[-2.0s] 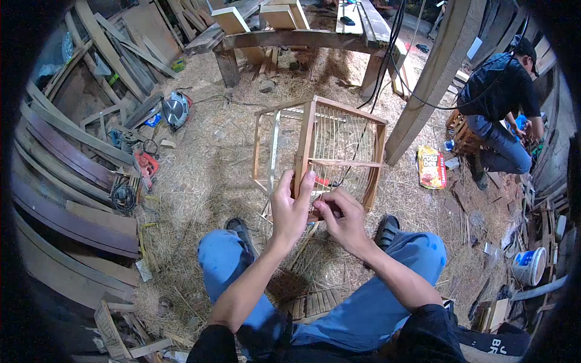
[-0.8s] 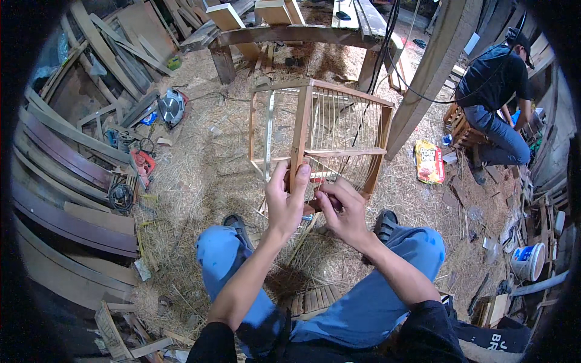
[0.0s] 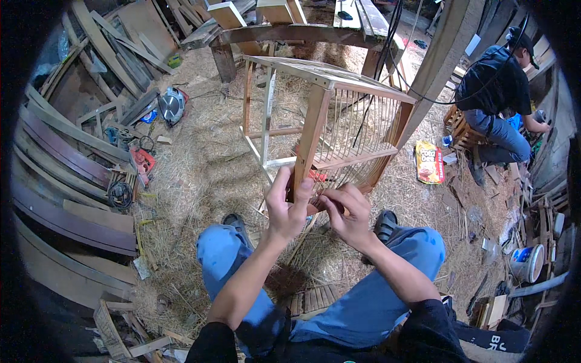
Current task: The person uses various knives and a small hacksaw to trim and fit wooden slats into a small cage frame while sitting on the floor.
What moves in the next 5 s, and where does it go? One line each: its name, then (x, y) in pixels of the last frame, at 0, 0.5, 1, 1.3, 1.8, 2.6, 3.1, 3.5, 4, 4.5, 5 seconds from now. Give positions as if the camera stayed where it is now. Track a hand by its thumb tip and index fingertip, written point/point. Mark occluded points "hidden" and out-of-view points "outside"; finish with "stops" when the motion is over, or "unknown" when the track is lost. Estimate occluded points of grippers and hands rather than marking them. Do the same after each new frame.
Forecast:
wooden cage frame with thin slats: (322, 132) (324, 127) (323, 127) (320, 128) (308, 128) (333, 153) (325, 185) (319, 190) (324, 191) (320, 175) (314, 172)
left hand: (308, 179)/(303, 173) (311, 179)/(306, 182) (312, 181)/(306, 173) (310, 182)/(305, 174) (310, 180)/(306, 174) (303, 171)/(293, 167) (304, 188)/(298, 187) (304, 186)/(286, 168) (308, 188)/(288, 171) (282, 156)/(268, 156) (291, 166)/(278, 168)
right hand: (322, 199)/(323, 193) (323, 200)/(325, 194) (322, 200)/(324, 194) (319, 201)/(321, 195) (317, 196)/(319, 193) (370, 162)/(391, 143) (354, 177)/(358, 161) (350, 183)/(347, 171) (354, 187)/(356, 165) (363, 185)/(364, 155) (358, 175)/(366, 149)

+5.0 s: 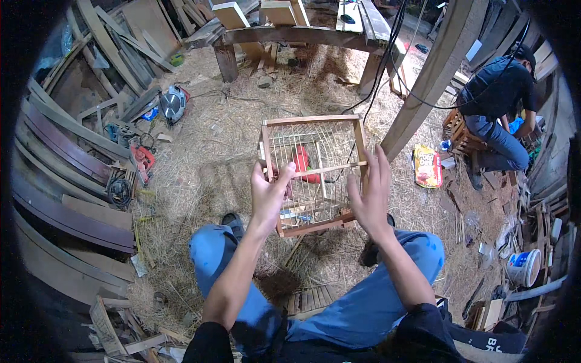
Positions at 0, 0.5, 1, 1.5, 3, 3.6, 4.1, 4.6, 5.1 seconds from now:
wooden cage frame with thin slats: (314, 172) (308, 161) (293, 145) (295, 151) (302, 163) (307, 169) (308, 172) (319, 194) (325, 199)
left hand: (291, 166)/(279, 168) (292, 166)/(275, 168) (293, 169)/(269, 165) (293, 167)/(270, 164) (297, 167)/(279, 163) (293, 161)/(277, 166) (293, 161)/(280, 163) (315, 180)/(302, 176) (329, 189)/(313, 181)
right hand: (357, 176)/(365, 151) (326, 197)/(328, 188) (322, 213)/(318, 202) (323, 203)/(319, 196) (318, 207)/(318, 203) (317, 206)/(320, 203) (316, 207)/(321, 206) (345, 175)/(348, 168) (345, 174)/(349, 175)

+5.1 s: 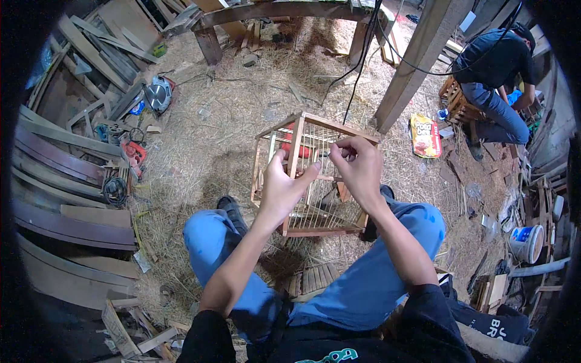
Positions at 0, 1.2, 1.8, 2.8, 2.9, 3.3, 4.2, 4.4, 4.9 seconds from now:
wooden cage frame with thin slats: (314, 176) (311, 178) (310, 179) (308, 155) (301, 153) (290, 150) (293, 153) (293, 153) (299, 153)
left hand: (317, 165)/(300, 157) (319, 169)/(303, 157) (320, 169)/(299, 155) (297, 150)/(284, 145) (292, 149)/(279, 144) (281, 145)/(267, 145) (288, 147)/(271, 146) (287, 147)/(271, 146) (279, 141)/(266, 142)
right hand: (335, 147)/(339, 148) (334, 148)/(338, 137) (332, 148)/(336, 136) (330, 152)/(334, 143) (327, 157)/(331, 152) (314, 173)/(317, 169) (314, 171)/(318, 171) (314, 172)/(316, 169) (354, 135)/(364, 123)

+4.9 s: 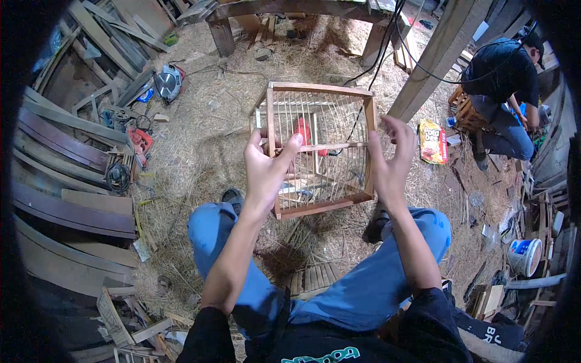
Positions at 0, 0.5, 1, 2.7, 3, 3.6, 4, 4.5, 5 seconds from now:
wooden cage frame with thin slats: (317, 149) (325, 158) (327, 169) (329, 156) (327, 161) (330, 180) (328, 184) (326, 186) (324, 161)
left hand: (297, 135)/(283, 136) (311, 159)/(295, 135) (309, 154)/(267, 126) (314, 156)/(271, 115) (311, 156)/(281, 122) (309, 158)/(291, 135) (306, 161)/(286, 137) (313, 174)/(289, 142) (314, 168)/(269, 124)
right hand: (371, 135)/(381, 124) (354, 151)/(373, 121) (357, 153)/(362, 135) (359, 152)/(367, 139) (355, 153)/(362, 144) (360, 156)/(362, 148) (357, 161)/(362, 153) (353, 161)/(360, 156) (351, 159)/(372, 124)

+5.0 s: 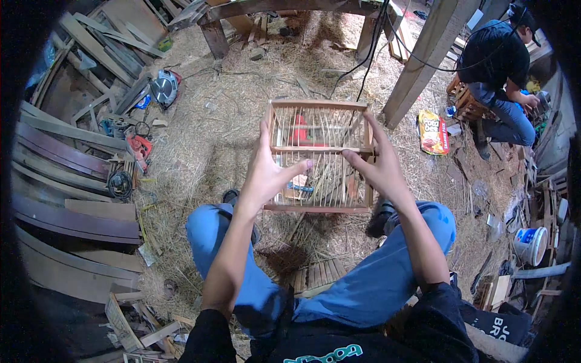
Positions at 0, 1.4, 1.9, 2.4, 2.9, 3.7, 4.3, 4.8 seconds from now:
wooden cage frame with thin slats: (319, 157) (318, 148) (319, 149) (316, 154) (323, 171) (344, 152) (304, 174) (324, 177)
left hand: (309, 164)/(262, 123) (301, 149)/(294, 139) (299, 148)/(294, 140) (296, 146)/(289, 134) (317, 148)/(316, 134) (294, 127)/(287, 121) (268, 121)/(253, 117) (304, 140)/(272, 118)
right hand: (346, 154)/(366, 117) (360, 136)/(364, 122) (370, 130)/(372, 119) (369, 128)/(379, 118) (360, 138)/(368, 123) (402, 123)/(398, 125) (357, 138)/(353, 135) (380, 127)/(376, 133)

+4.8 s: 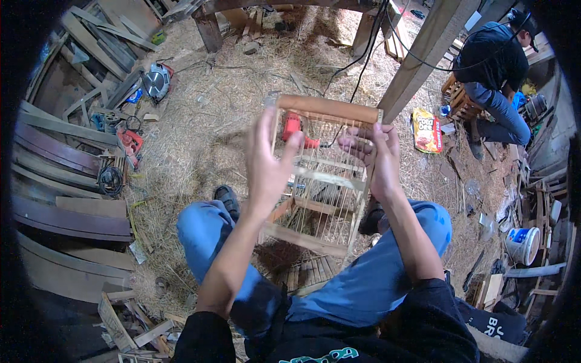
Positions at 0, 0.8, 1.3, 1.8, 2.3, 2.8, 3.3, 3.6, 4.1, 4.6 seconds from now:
wooden cage frame with thin slats: (318, 174) (322, 177) (308, 167) (307, 163) (318, 151) (298, 189) (268, 116) (247, 106) (234, 131) (229, 131)
left hand: (298, 136)/(265, 112) (285, 133)/(286, 142) (309, 150)/(302, 150) (301, 154)/(299, 147) (275, 133)/(278, 135) (261, 166)/(269, 169) (190, 145)/(219, 139) (210, 140)/(212, 146) (212, 160)/(213, 164) (219, 161)/(206, 169)
right hand: (377, 124)/(372, 129) (361, 138)/(352, 133) (346, 144)/(342, 137) (350, 137)/(343, 135) (364, 130)/(357, 127) (328, 178)/(335, 167) (336, 114)/(323, 111) (287, 116)/(283, 118) (261, 132)/(260, 127) (270, 156)/(281, 139)

